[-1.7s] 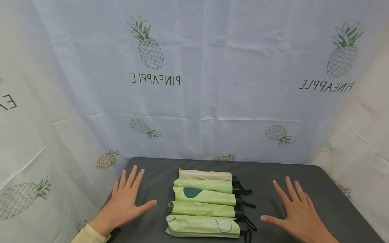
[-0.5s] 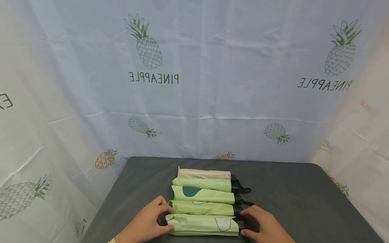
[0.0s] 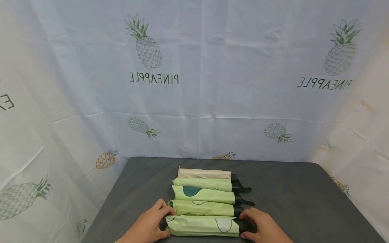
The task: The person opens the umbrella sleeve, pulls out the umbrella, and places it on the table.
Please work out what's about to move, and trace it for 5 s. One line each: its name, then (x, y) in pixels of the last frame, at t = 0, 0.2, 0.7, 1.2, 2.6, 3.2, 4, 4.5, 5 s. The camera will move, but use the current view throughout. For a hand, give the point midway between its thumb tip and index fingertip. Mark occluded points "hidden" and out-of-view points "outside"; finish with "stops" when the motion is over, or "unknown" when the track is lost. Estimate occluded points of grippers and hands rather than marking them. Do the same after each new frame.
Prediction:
light green umbrella sleeve with white patch: (203, 225) (203, 226) (203, 226) (203, 199) (203, 181) stops
black and green folded umbrella: (242, 227) (242, 228) (243, 227) (244, 201) (242, 183) (244, 183) stops
left hand: (173, 231) (174, 231) (173, 231) (173, 201) (179, 179) stops
right hand: (241, 232) (241, 232) (242, 232) (242, 204) (242, 181) (245, 179) (250, 178) (254, 178) (260, 179)

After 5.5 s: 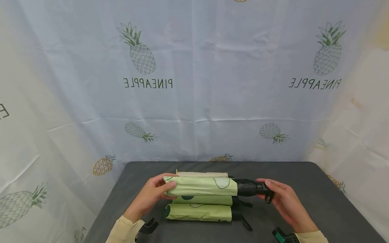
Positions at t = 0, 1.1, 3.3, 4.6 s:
light green umbrella sleeve with white patch: (201, 186) (200, 186) (199, 225) (200, 238)
black and green folded umbrella: (246, 187) (249, 189) (276, 179) (269, 184)
left hand: (175, 182) (174, 182) (172, 214) (175, 232)
right hand: (262, 181) (273, 183) (306, 179) (293, 182)

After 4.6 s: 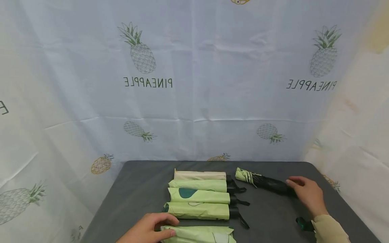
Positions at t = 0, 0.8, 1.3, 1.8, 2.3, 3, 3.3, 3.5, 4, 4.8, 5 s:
green umbrella sleeve with leaf print and teal tip: (198, 211) (197, 210) (196, 210) (196, 200) (203, 180) stops
black and green folded umbrella: (234, 213) (233, 211) (234, 212) (236, 200) (243, 182) (243, 183) (243, 183) (243, 182) (245, 183) stops
left hand: (173, 230) (169, 214) (170, 214) (167, 204) (176, 181) stops
right hand: (290, 181) (236, 212) (233, 215) (236, 204) (243, 181) (242, 182) (243, 182) (243, 182) (244, 181) (249, 179) (250, 178)

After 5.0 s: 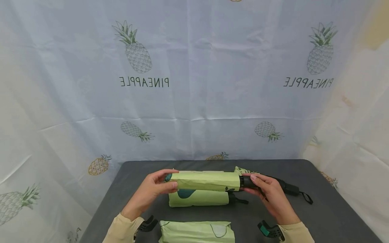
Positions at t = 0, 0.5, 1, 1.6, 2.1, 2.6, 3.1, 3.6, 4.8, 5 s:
green umbrella sleeve with leaf print and teal tip: (203, 181) (201, 181) (200, 179) (198, 179) (197, 178) (196, 178) (196, 178) (195, 177) stops
left hand: (176, 180) (174, 179) (173, 178) (171, 177) (170, 177) (169, 177) (169, 176) stops
right hand: (248, 176) (251, 176) (255, 174) (259, 175) (262, 174) (264, 173) (267, 173) (269, 173) (276, 173) (279, 174)

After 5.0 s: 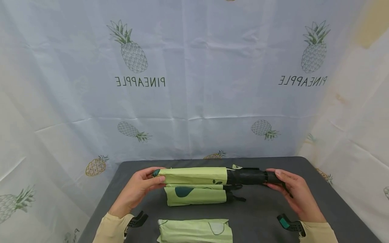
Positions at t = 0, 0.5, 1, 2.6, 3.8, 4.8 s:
green umbrella sleeve with leaf print and teal tip: (190, 176) (190, 175) (189, 186) (194, 209) stops
black and green folded umbrella: (246, 176) (263, 178) (271, 183) (279, 190) stops
light green umbrella sleeve with teal spot: (196, 196) (196, 196) (196, 196) (196, 196) (194, 195) (197, 175)
black and green folded umbrella: (230, 196) (230, 196) (230, 196) (230, 196) (229, 195) (236, 176)
left hand: (163, 175) (162, 175) (162, 185) (162, 194) (168, 205) (173, 180)
right hand: (274, 172) (295, 177) (312, 186) unknown

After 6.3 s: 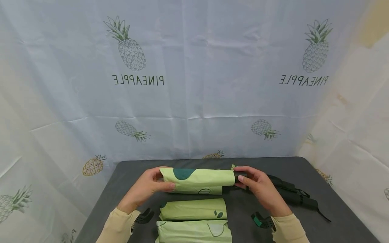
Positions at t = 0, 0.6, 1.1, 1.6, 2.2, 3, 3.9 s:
light green umbrella sleeve with teal spot: (198, 178) (198, 177) (198, 177) (196, 176) (194, 175) (192, 173) (190, 172)
left hand: (174, 180) (173, 179) (172, 179) (170, 178) (168, 177) (166, 176) (165, 176)
right hand: (237, 174) (239, 173) (243, 172) (245, 170) (250, 169) (254, 168) (259, 167)

